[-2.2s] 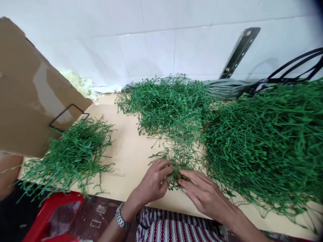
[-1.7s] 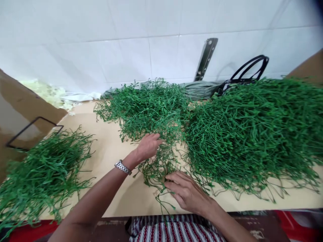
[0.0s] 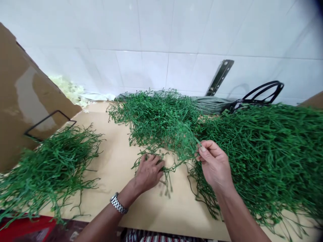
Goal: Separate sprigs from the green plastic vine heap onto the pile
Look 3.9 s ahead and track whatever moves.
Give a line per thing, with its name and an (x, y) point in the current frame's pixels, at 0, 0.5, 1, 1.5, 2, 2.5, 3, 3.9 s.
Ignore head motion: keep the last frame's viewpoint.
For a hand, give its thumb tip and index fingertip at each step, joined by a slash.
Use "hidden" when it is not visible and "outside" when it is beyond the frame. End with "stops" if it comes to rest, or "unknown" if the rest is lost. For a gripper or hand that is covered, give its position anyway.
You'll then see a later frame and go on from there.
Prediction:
tangled green plastic vine strand: (182, 145) (182, 155) (174, 167) (171, 171) (174, 176) (179, 178) (183, 183) (171, 198)
left hand: (164, 171)/(168, 162) (179, 165)/(181, 153) (165, 156)/(165, 157) (170, 166)/(168, 165) (165, 170)/(169, 164) (168, 169)/(173, 166) (179, 169)/(182, 175) (175, 174)/(175, 186)
right hand: (200, 148)/(200, 149) (196, 149)/(196, 151) (197, 149)/(197, 152) (172, 180)/(168, 181) (194, 167)/(188, 162) (193, 165)/(190, 162) (186, 170)/(182, 168) (182, 181)/(183, 184)

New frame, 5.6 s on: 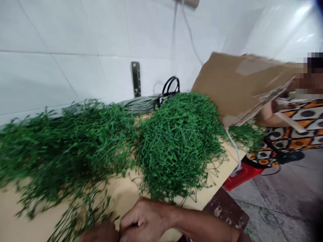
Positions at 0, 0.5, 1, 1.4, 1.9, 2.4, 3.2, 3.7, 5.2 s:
small bunch of green sprig tips: hidden (125, 208) (122, 229) (128, 209) (122, 219) (116, 230) outside (117, 220) (128, 200)
right hand: outside (118, 219)/(117, 217) (117, 238)/outside (124, 218)/(124, 226) (110, 230)/(106, 224) (108, 233)/(111, 233) (122, 238)/outside (104, 235)/(104, 230) (121, 205)/(122, 211)

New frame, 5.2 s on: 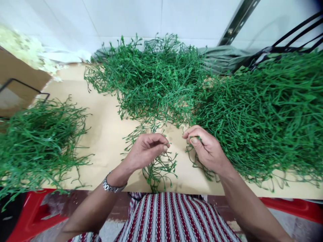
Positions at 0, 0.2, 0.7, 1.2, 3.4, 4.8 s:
tangled green plastic vine strand: (160, 168) (161, 166) (163, 171) (162, 178) (172, 161) (159, 158)
small bunch of green sprig tips: (197, 139) (189, 141) (186, 153) (189, 154) (185, 146) (185, 148)
left hand: (169, 148)/(169, 150) (174, 147)/(174, 147) (179, 148)/(177, 148) (177, 162)/(178, 163) (170, 150)/(173, 153) (161, 148)/(160, 137)
right hand: (191, 139)/(188, 144) (180, 143)/(176, 144) (173, 156)/(174, 154) (175, 162)/(179, 161) (177, 145)/(176, 153) (174, 147)/(171, 148)

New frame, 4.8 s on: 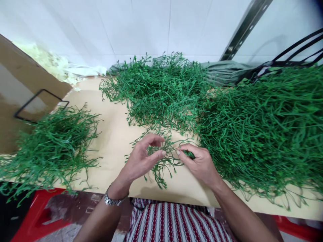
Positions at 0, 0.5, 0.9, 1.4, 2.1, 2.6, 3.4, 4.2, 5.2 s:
tangled green plastic vine strand: (164, 163) (170, 162) (173, 162) (176, 170) (172, 173) (175, 173) (170, 170) (165, 173) (169, 166)
small bunch of green sprig tips: (189, 155) (203, 147) (189, 152) (190, 161) (185, 159) (186, 169) (183, 157) (187, 170) (185, 159)
left hand: (167, 153)/(166, 143) (170, 155)/(171, 158) (174, 151)/(173, 154) (174, 162)/(174, 165) (173, 162)/(173, 165) (172, 168)/(170, 178) (175, 158)/(171, 159) (171, 163)/(170, 170) (174, 163)/(173, 157)
right hand: (179, 153)/(176, 154) (190, 146)/(186, 143) (175, 159)/(174, 150) (179, 164)/(182, 166) (177, 161)/(179, 166) (179, 171)/(186, 176) (170, 160)/(171, 160) (188, 168)/(191, 174) (172, 160)/(172, 158)

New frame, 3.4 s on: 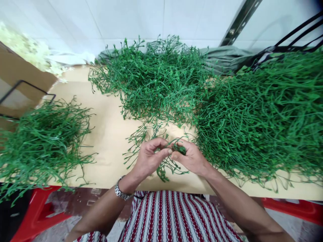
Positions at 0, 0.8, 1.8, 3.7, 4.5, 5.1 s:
tangled green plastic vine strand: (168, 163) (162, 166) (166, 159) (171, 163) (168, 177) (164, 156)
small bunch of green sprig tips: (180, 149) (184, 162) (183, 152) (179, 156) (184, 169) (184, 143)
left hand: (173, 151)/(169, 152) (168, 156)/(167, 163) (172, 156)/(170, 150) unknown
right hand: (168, 153)/(168, 152) (186, 160)/(189, 166) (169, 153)/(169, 152) (181, 161)/(180, 161) (182, 169)/(186, 175) (174, 145)/(175, 151)

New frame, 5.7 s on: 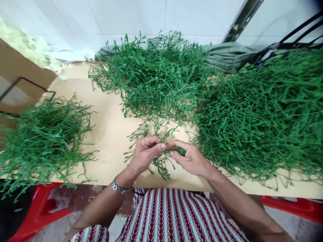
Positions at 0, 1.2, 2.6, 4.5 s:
tangled green plastic vine strand: (163, 158) (164, 152) (163, 159) (174, 155)
small bunch of green sprig tips: (180, 151) (177, 149) (177, 153) (186, 140)
left hand: (167, 144)/(162, 151) (161, 142)/(160, 145) (170, 155)/(166, 153) (165, 144)/(167, 137)
right hand: (170, 152)/(167, 151) (171, 147)/(167, 145) (169, 151)/(170, 155) (173, 138)/(171, 145)

